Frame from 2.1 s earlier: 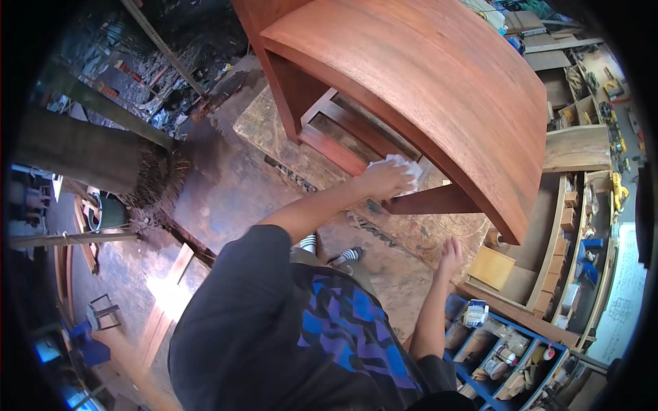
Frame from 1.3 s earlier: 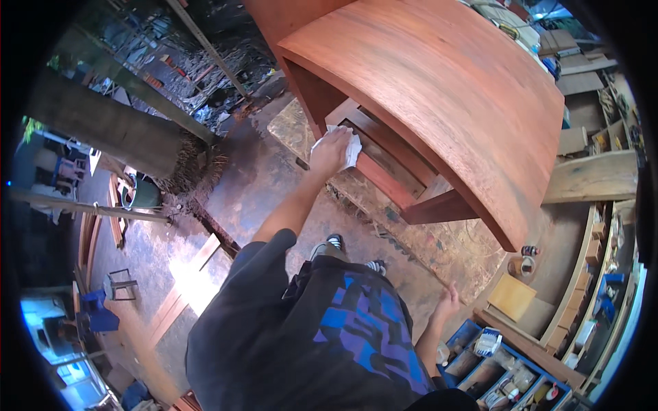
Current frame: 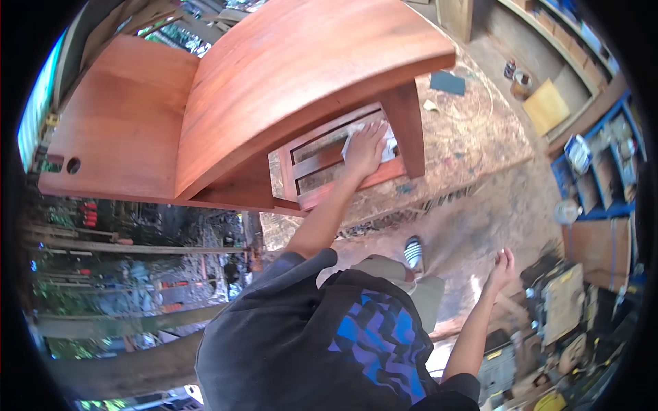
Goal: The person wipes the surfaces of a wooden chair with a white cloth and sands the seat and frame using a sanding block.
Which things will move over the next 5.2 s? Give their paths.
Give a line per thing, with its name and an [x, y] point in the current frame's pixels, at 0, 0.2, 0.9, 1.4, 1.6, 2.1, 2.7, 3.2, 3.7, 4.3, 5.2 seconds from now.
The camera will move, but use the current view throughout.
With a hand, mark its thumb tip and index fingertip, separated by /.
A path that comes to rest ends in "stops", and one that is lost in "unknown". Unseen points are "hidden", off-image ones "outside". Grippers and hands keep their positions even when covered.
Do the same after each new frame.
white cloth: [370, 142] [334, 156] [361, 105] [380, 104] [382, 86] [315, 99] [359, 86] [349, 90] hidden hidden [440, 192]
left hand: [382, 141]/[382, 125] [343, 155]/[343, 140] [372, 102]/[375, 95] [393, 97]/[395, 93] [399, 86]/[400, 84] [309, 93]/[310, 93] [354, 90]/[355, 83] [315, 84]/[313, 86] [363, 94]/[352, 97] [340, 124]/[338, 131] [431, 194]/[430, 190]
right hand: [505, 253]/[508, 246] [467, 273]/[468, 266] [398, 371]/[403, 368] [401, 327]/[404, 323] [389, 352]/[393, 349] [392, 344]/[395, 340] [411, 345]/[414, 341] [403, 366]/[408, 362] [434, 364]/[438, 359] [497, 266]/[500, 260] [448, 199]/[442, 193]

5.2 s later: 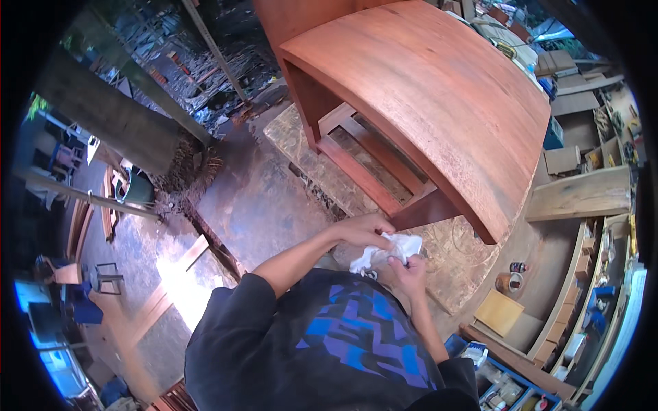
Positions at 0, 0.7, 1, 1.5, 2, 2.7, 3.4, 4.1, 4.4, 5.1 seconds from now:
white cloth: [391, 252] [439, 283] [438, 282] [435, 293] [440, 302] [459, 341] [451, 354] [412, 266] [390, 242] [355, 175]
left hand: [387, 248]/[390, 245] [341, 162]/[336, 142] [370, 202]/[372, 181] [374, 155]/[369, 133] [431, 189]/[435, 169] [434, 138]/[425, 116] [412, 109]/[393, 92] [382, 152]/[373, 130] [358, 181]/[362, 157] [300, 157]/[308, 149]
right hand: [389, 261]/[391, 255] [440, 294]/[442, 290] [436, 290]/[438, 289] [433, 300]/[435, 303] [438, 311]/[440, 310] [464, 347]/[469, 345] [450, 369]/[453, 370] [409, 274]/[411, 264] [383, 245]/[391, 232] [325, 175]/[332, 145]

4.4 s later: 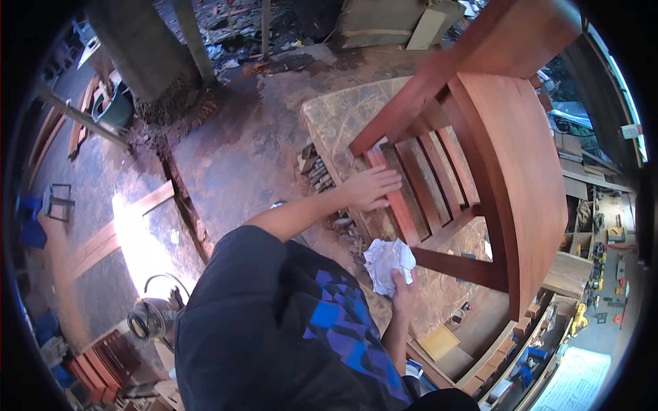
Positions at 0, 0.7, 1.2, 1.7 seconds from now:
white cloth: [390, 264] [378, 181] [384, 251] [258, 252]
left hand: [387, 202]/[399, 180] [338, 155]/[346, 149] [406, 135]/[420, 127] [420, 141]/[433, 135]
right hand: [393, 271]/[401, 260] [355, 183]/[375, 156] [374, 251]/[389, 249] [270, 257]/[277, 259]

